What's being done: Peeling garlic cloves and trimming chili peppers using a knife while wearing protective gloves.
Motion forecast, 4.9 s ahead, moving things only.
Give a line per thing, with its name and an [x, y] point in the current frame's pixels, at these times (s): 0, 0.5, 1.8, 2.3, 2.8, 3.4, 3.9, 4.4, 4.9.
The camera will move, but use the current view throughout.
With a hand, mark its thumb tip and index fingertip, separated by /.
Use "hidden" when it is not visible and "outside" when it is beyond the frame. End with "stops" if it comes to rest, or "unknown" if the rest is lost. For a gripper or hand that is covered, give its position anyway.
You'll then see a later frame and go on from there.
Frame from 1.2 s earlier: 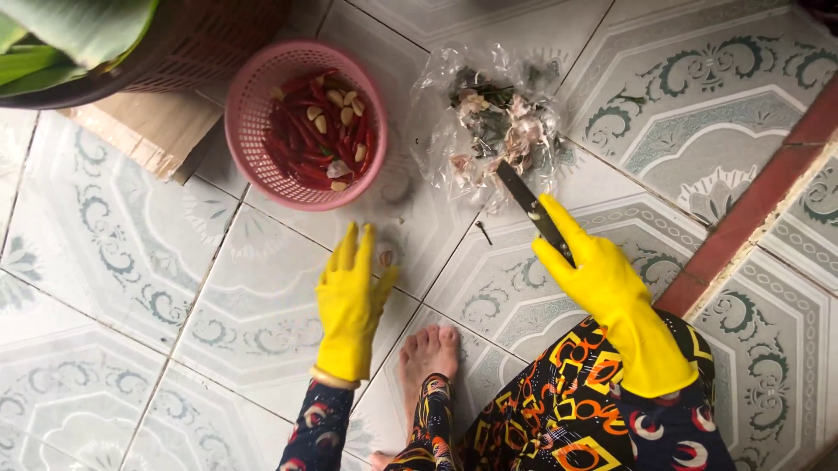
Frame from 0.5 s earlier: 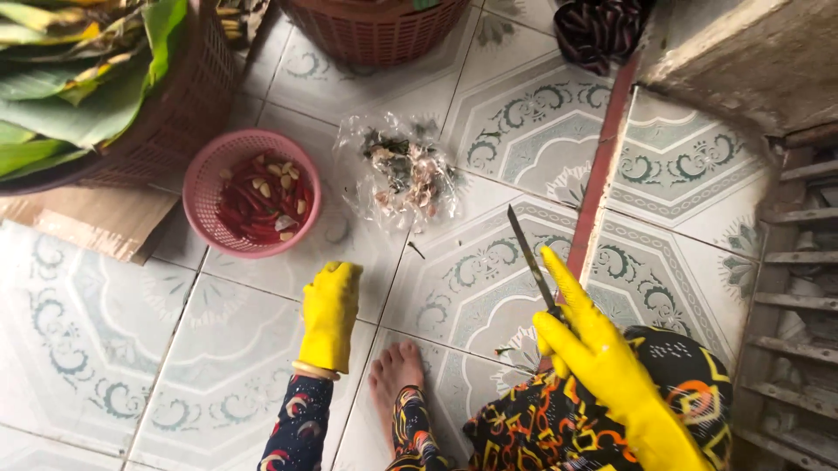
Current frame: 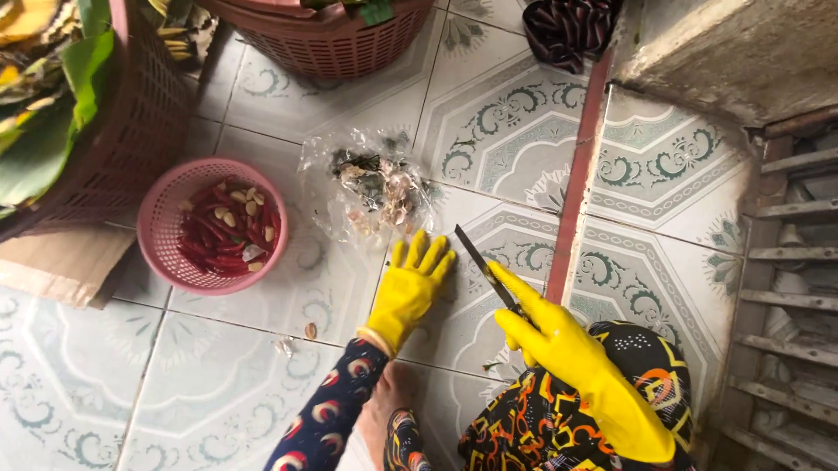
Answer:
black-handled knife: [496, 281] [628, 258] [638, 273] [595, 257] [548, 240] [434, 204] [444, 207] stops
clear plastic bag with scraps: [371, 187] [371, 187] [371, 187] [371, 187] [371, 187] [371, 187] [371, 187] [360, 227] [374, 245]
left hand: [442, 283]/[453, 252] [381, 296]/[395, 289] [463, 294]/[474, 266] [423, 292]/[421, 291] [284, 365]/[243, 340] [313, 285]/[305, 265] [325, 308]/[324, 309] [363, 295]/[344, 226] [384, 267]/[382, 262]
right hand: [505, 321]/[492, 269] [625, 264]/[624, 237] [635, 267]/[640, 236] unknown

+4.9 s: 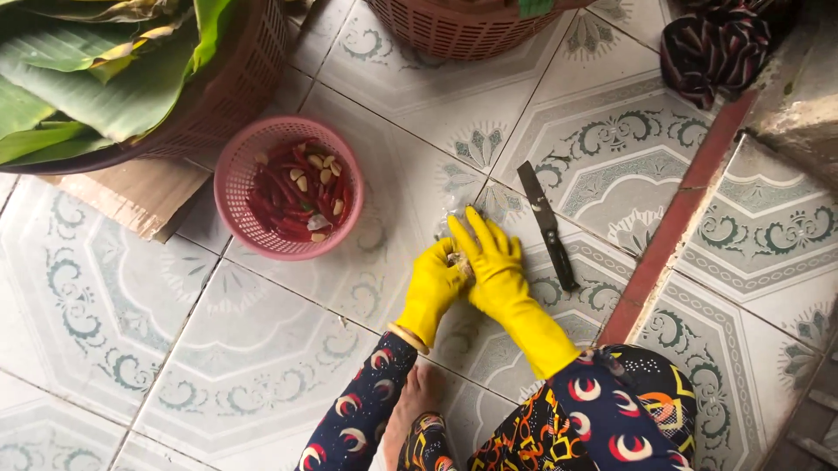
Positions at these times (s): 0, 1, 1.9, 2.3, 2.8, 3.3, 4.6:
clear plastic bag with scraps: [454, 238] [573, 247] [520, 244] [563, 250] [559, 244] [514, 258] [577, 260]
left hand: [469, 262]/[467, 257] [507, 294]/[522, 264] [522, 264]/[508, 242] [514, 328]/[514, 281] [532, 319]/[525, 267] [483, 287]/[493, 294] [490, 334]/[492, 327]
right hand: [460, 289]/[451, 223] [585, 252]/[593, 225] [512, 252]/[526, 233] [558, 263]/[563, 240] [550, 240]/[559, 225] [520, 244]/[522, 248] [604, 252]/[581, 237]

